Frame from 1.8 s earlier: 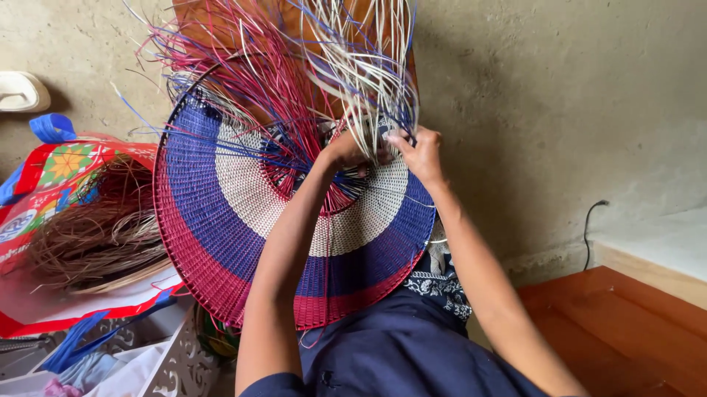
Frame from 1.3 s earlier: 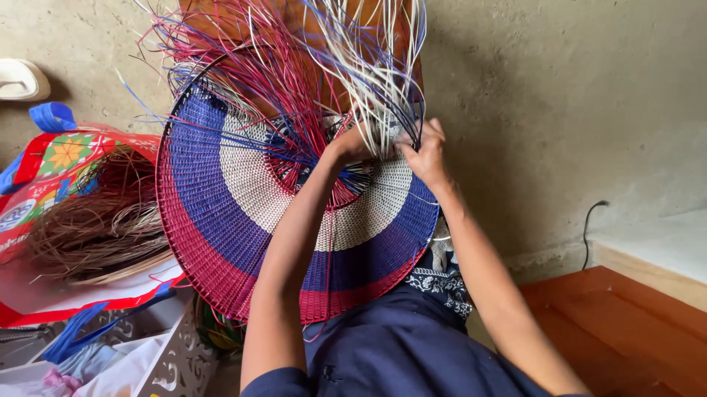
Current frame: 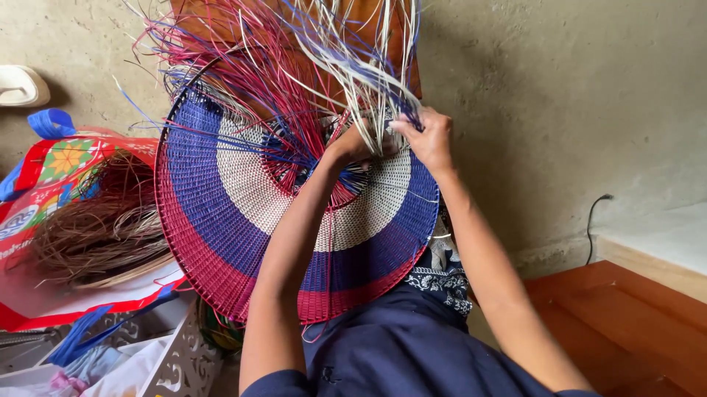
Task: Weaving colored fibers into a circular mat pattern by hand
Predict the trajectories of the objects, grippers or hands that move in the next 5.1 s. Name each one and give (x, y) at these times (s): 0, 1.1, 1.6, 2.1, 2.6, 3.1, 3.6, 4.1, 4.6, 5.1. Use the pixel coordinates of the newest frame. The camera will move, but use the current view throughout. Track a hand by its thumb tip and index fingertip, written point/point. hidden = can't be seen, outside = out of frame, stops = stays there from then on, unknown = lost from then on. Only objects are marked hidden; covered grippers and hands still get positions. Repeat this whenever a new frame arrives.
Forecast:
left hand: (394, 147)/(390, 148) (394, 138)/(397, 129) (392, 143)/(394, 135) (392, 152)/(395, 142) (394, 145)/(393, 143) (394, 148)/(397, 141) (382, 158)/(393, 148) (392, 147)/(396, 140) (379, 139)/(390, 136) (388, 143)/(395, 138)
right hand: (387, 126)/(400, 127) (402, 138)/(409, 134) (402, 137)/(405, 138) (395, 128)/(399, 127) (403, 141)/(408, 142) (399, 136)/(403, 135) (405, 131)/(418, 127) (398, 142)/(405, 142) (406, 146)/(410, 148) (398, 129)/(406, 131)

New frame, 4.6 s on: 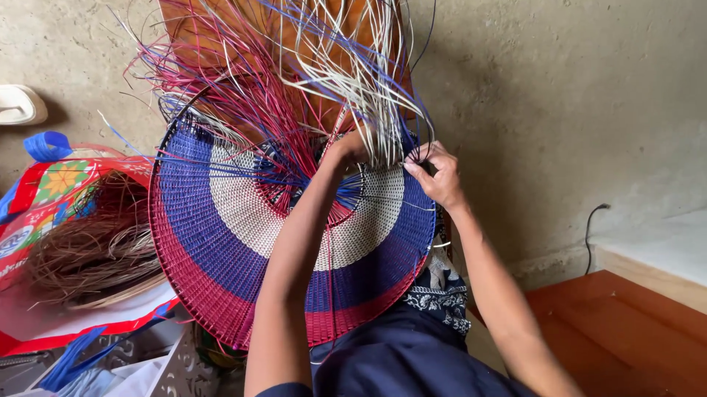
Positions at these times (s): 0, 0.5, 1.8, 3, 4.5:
left hand: (379, 153)/(389, 151) (388, 158)/(395, 153) (395, 161)/(393, 148) (387, 159)/(396, 153) (398, 170)/(392, 160)
right hand: (405, 163)/(410, 165) (398, 144)/(405, 147) (396, 134)/(401, 136) (396, 141)/(400, 139) (398, 151)/(402, 153)

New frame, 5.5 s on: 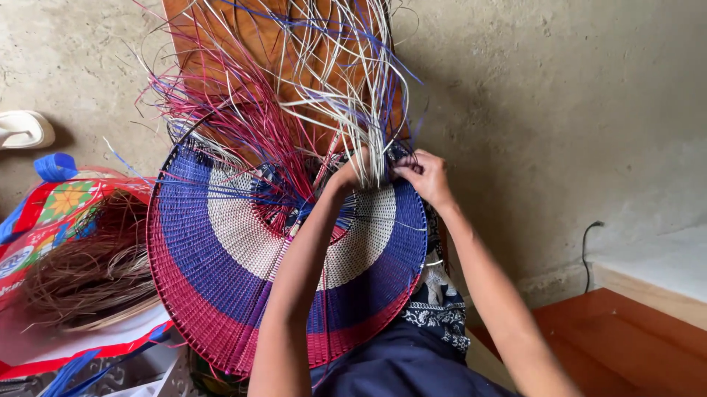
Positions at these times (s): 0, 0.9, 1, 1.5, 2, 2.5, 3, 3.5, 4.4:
right hand: (392, 171)/(398, 167) (399, 154)/(404, 149) (397, 169)/(400, 160) (400, 172)/(405, 170) (402, 178)/(407, 176) (398, 168)/(404, 162) (397, 163)/(404, 159) (405, 160)/(404, 165) (402, 178)/(406, 171)

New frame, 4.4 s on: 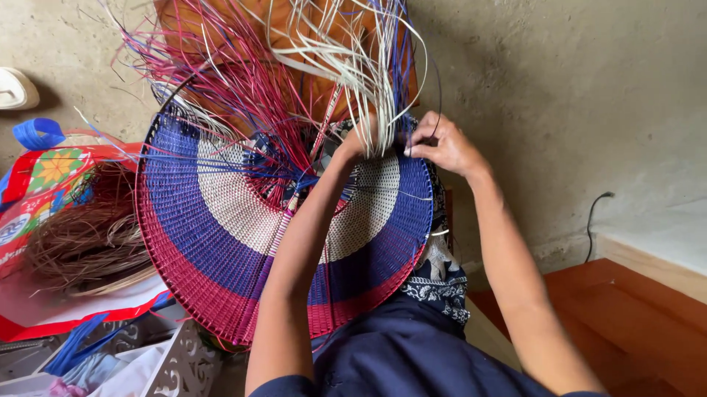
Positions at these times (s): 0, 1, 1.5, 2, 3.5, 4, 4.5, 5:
round red, blue and white woven mat: (287, 206) (297, 196) (297, 197) (304, 195) (311, 212) (328, 219) (314, 221) (299, 228)
bunch of white and blue fibers: (372, 83) (377, 69) (388, 72) (408, 60) (463, 105) (467, 133) (462, 131) (388, 117)
left hand: (390, 142)/(383, 143) (393, 108)/(392, 103) (391, 99)/(388, 93) (422, 102)/(424, 91) (353, 297)/(335, 245) unknown
right hand: (408, 155)/(412, 148) (372, 127)/(427, 69) (364, 168)/(384, 151) (420, 134)/(424, 128) (440, 187)/(432, 170) (443, 178)/(424, 184) (439, 192)/(421, 205) (391, 217)/(393, 241)

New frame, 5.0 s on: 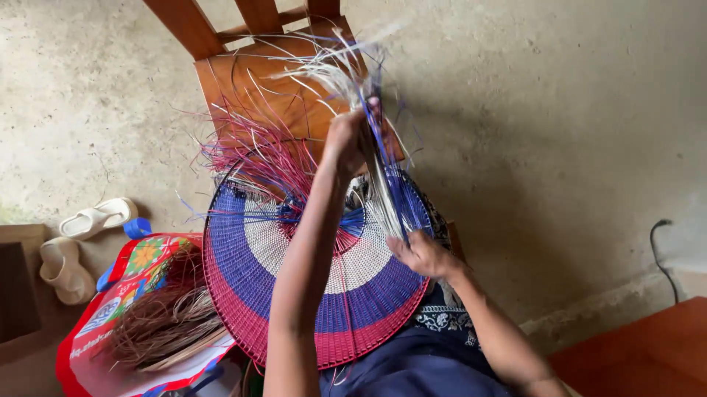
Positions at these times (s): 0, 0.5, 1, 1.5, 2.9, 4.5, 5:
round red, blue and white woven mat: (318, 254) (313, 245) (316, 238) (312, 235) (308, 229) (317, 239) (313, 236)
bunch of white and blue fibers: (378, 154) (418, 146) (381, 169) (456, 142) (505, 173) (339, 317) (292, 323)
left hand: (364, 106)/(375, 112) (365, 107)/(404, 111) (290, 61)/(339, 64) (371, 76)/(421, 69) (351, 189)/(334, 131) (351, 295)/(363, 317) (254, 331)/(264, 332)
right hand: (396, 237)/(404, 262) (423, 227)/(421, 243) (439, 267)/(438, 226) (462, 230)/(451, 209) (481, 219)/(470, 189) unknown

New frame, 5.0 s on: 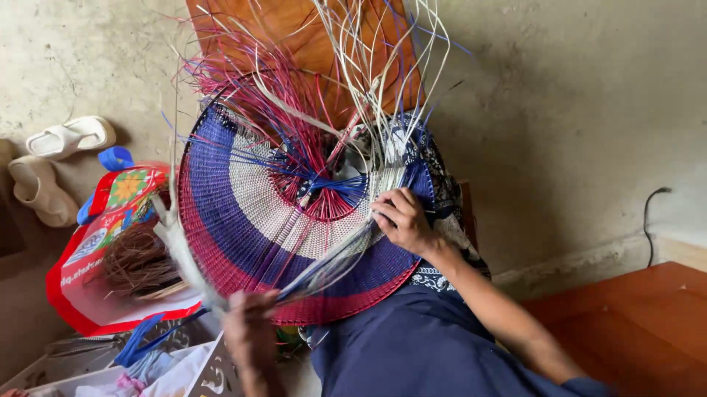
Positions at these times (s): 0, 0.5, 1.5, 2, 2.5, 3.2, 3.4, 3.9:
bunch of white and blue fibers: (282, 292) (302, 326) (355, 264) stops
left hand: (242, 298)/(252, 299) (188, 343)/(118, 383) (321, 43)/(327, 51) (384, 157)/(391, 131) (420, 168)/(403, 162) (419, 173)/(415, 176) stops
right hand: (374, 213)/(370, 206) (382, 208)/(375, 201) (421, 193)/(423, 183) (426, 189)/(429, 175) (438, 186)/(422, 191) (421, 165)/(420, 162) (416, 166)/(418, 160) (408, 148)/(416, 149)

